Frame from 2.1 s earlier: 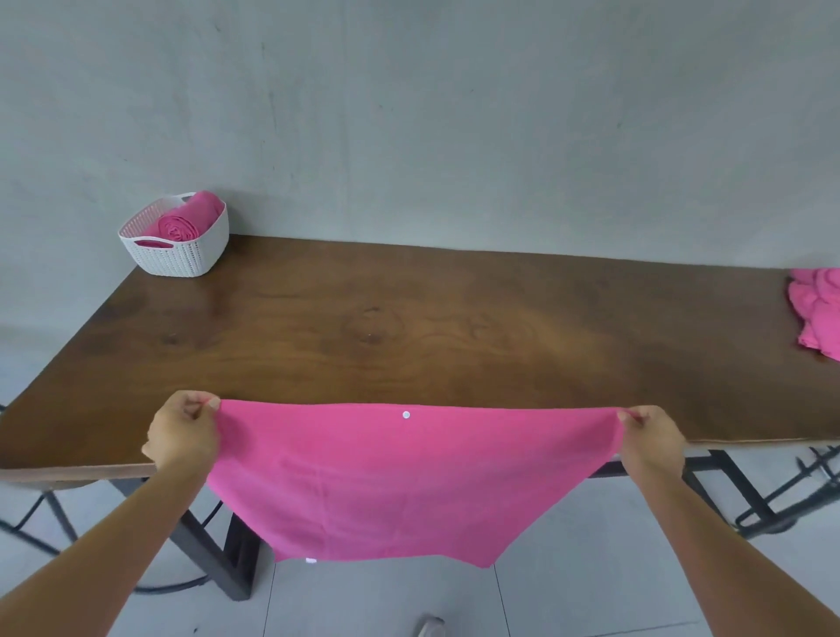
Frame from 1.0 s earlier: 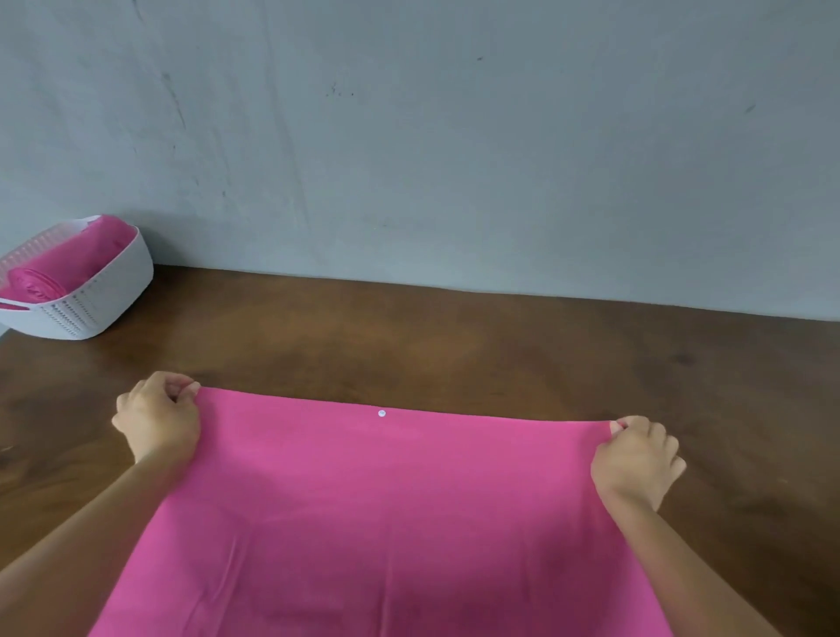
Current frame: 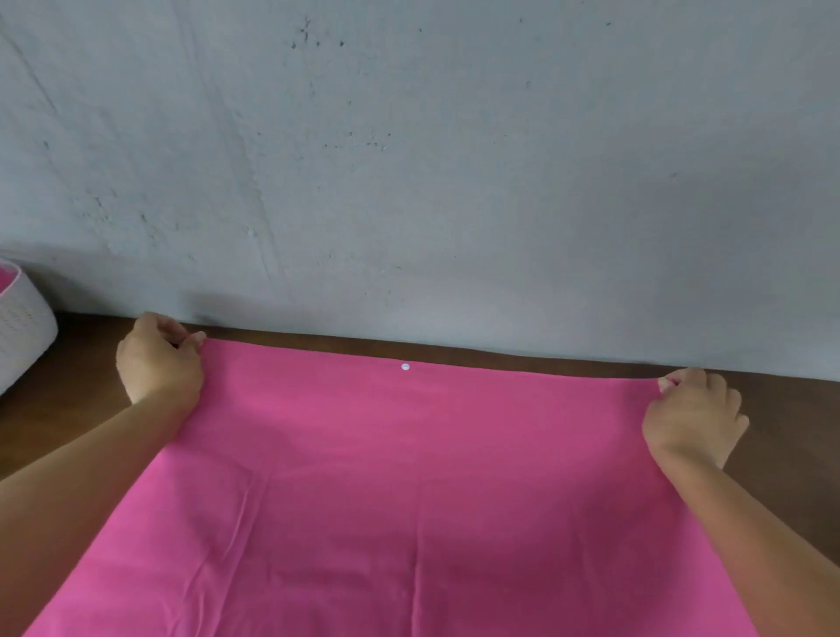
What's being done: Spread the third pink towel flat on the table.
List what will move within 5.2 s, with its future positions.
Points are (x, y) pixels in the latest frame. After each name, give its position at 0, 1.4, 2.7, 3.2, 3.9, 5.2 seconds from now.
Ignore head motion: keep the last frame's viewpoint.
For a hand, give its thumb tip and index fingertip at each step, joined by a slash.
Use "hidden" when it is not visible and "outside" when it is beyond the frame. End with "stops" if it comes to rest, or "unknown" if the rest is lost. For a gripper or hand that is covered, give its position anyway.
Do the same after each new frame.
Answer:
pink towel with a white snap and hanging loop: (413, 525) outside outside outside outside outside
left hand: (198, 335)/(184, 338) (366, 467)/(356, 429) (532, 607)/(549, 539) outside outside outside
right hand: (674, 393)/(677, 390) (663, 533)/(694, 480) outside outside unknown

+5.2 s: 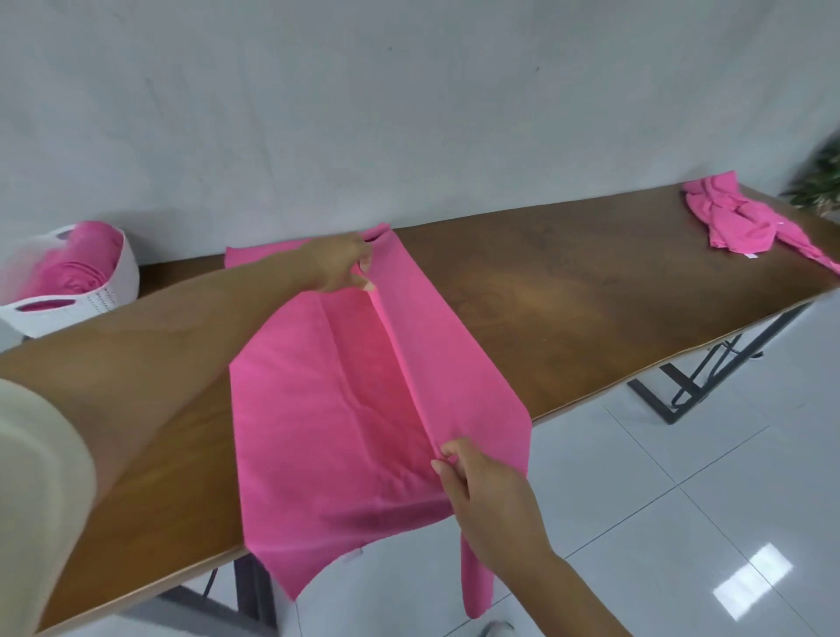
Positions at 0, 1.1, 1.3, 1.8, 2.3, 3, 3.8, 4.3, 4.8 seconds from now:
pink towel with a white snap and hanging loop: (374, 401) (327, 405) (338, 402) (350, 401) (361, 407) (332, 396) (317, 362) (303, 343) (309, 349)
left hand: (370, 289)/(359, 274) (265, 383)/(261, 364) (316, 393)/(311, 362) (353, 427)/(333, 388) (366, 443)/(347, 417) (256, 314)/(241, 321) (277, 299)/(264, 301) (235, 270)/(224, 268) (221, 277)/(217, 286)
right hand: (436, 461)/(442, 468) (332, 523)/(329, 505) (385, 481)/(377, 460) (451, 419)/(442, 399) (433, 397)/(422, 383) (389, 351)/(386, 353) (304, 283)/(290, 262) (261, 261)/(265, 261) (304, 272)/(303, 267)

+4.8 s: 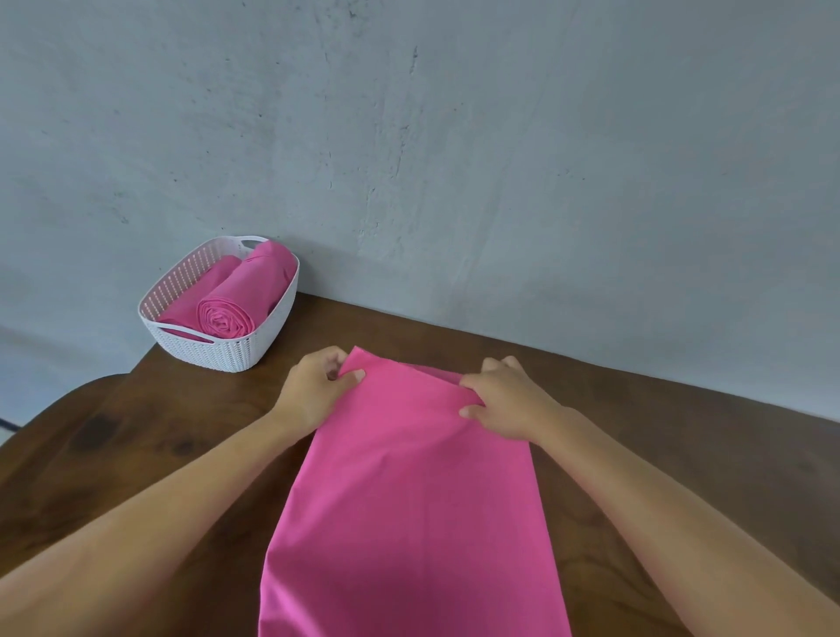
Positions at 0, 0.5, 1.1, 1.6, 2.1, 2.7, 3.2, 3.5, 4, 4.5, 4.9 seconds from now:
pink towel with a white snap and hanging loop: (417, 525) (425, 515) (420, 515) (419, 549) (417, 587) (414, 631) outside outside outside outside outside
left hand: (363, 372)/(354, 381) (370, 376)/(357, 387) (365, 373)/(361, 371) (360, 399)/(353, 395) (343, 437)/(332, 434) (341, 439)/(335, 436) (319, 632)/(310, 636) outside outside outside outside
right hand: (457, 408)/(457, 393) (495, 418)/(483, 413) (504, 406)/(523, 414) (550, 465)/(537, 457) (569, 460)/(578, 452) (576, 492)/(588, 498) outside outside outside outside outside

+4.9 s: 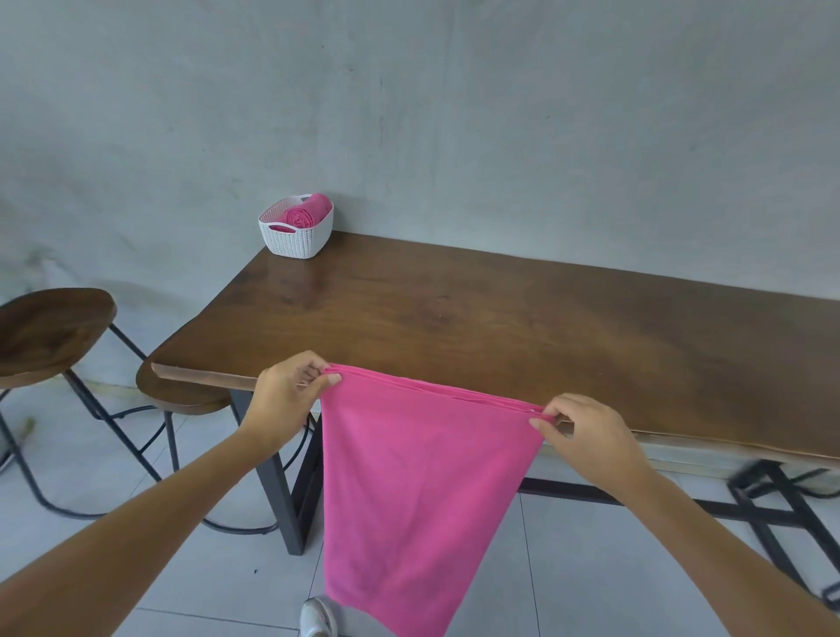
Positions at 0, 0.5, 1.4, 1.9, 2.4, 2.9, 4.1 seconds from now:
pink towel with a white snap and hanging loop: (417, 493) (423, 463) (427, 401) (442, 382) (453, 355) (462, 319) (470, 303)
left hand: (336, 377)/(330, 382) (345, 370)/(341, 367) (369, 340)/(364, 346) (392, 305)/(383, 307) (405, 278)/(396, 282) (414, 253)/(407, 260) (479, 268)/(473, 260)
right hand: (534, 421)/(547, 432) (527, 412)/(534, 392) (510, 370)/(515, 375) (512, 328)/(518, 334) (516, 301)/(523, 309) (514, 268)/(521, 276) (501, 261)/(515, 252)

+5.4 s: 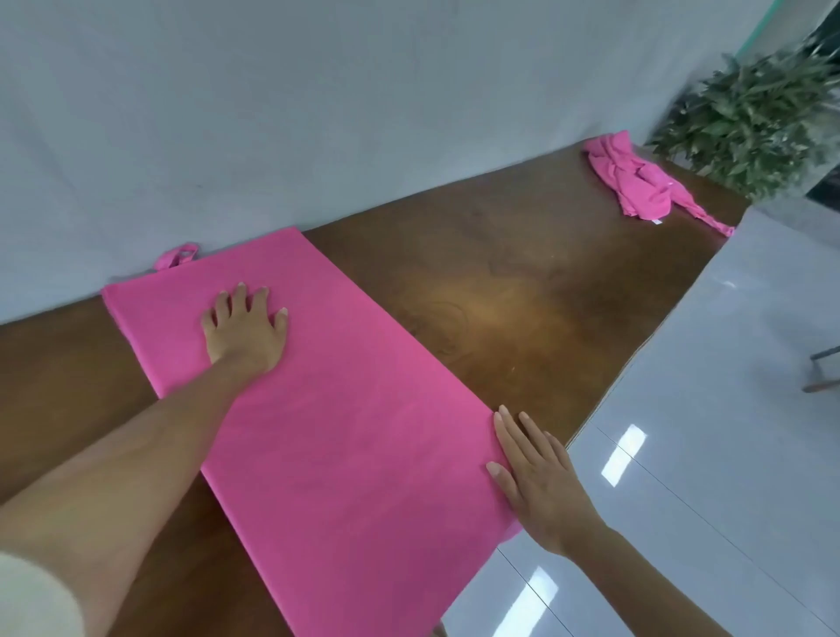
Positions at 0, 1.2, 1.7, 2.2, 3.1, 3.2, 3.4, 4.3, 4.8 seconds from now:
pink towel with a white snap and hanging loop: (335, 440) (373, 445) (389, 466) (394, 501) (266, 607) (272, 582) (262, 575) (290, 555) (308, 574)
left hand: (281, 310)/(261, 291) (397, 333)/(388, 324) (390, 331)/(356, 309) (370, 326)/(333, 297) (200, 447)/(126, 461) (189, 459)/(144, 458) (242, 501)/(220, 437) outside/(381, 556) outside/(383, 556)
right hand: (498, 462)/(498, 414) (513, 450)/(524, 449) (560, 486)/(572, 516) (578, 548)/(607, 570) outside outside outside outside outside

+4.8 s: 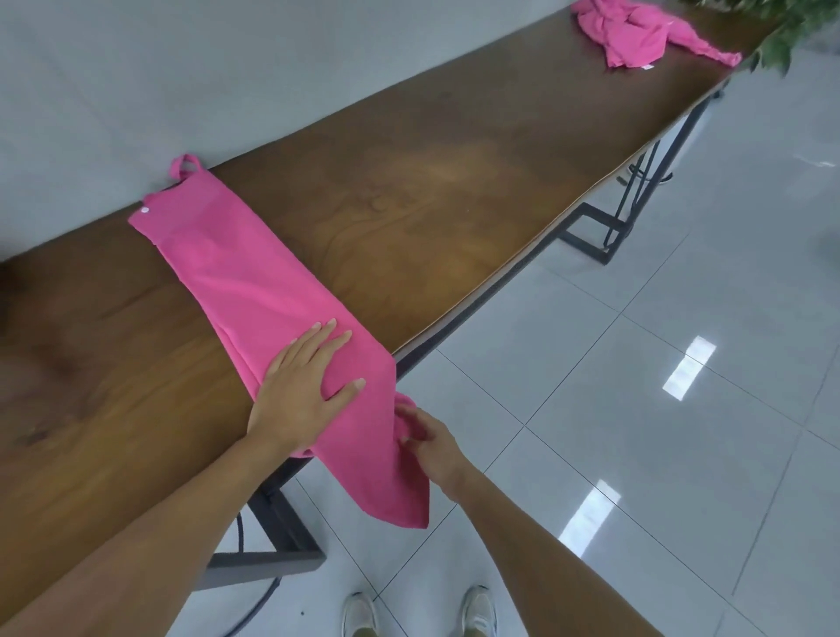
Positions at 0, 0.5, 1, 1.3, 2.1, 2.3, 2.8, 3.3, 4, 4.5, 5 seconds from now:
pink towel with a white snap and hanging loop: (289, 335) (295, 343) (288, 328) (287, 345) (266, 328) (271, 323) (266, 308) (234, 272) (240, 278) (226, 270) (234, 298)
left hand: (360, 375)/(344, 327) (362, 378)/(346, 328) (364, 382)/(335, 326) (367, 412)/(341, 347) (188, 300)/(185, 298) (165, 260)/(158, 278) (153, 218)/(158, 244) (215, 209)/(210, 211) (152, 205)/(149, 216) (131, 172)/(130, 180) (137, 206)/(132, 219)
right hand: (409, 447)/(387, 411) (434, 461)/(442, 478) (469, 454)/(465, 467) (451, 386)/(444, 399) (301, 292)/(293, 284) (301, 285)/(295, 277) (291, 244)/(282, 237) (236, 168)/(223, 164) (212, 170)/(213, 180) (221, 157)/(217, 151) (230, 174)/(232, 180)

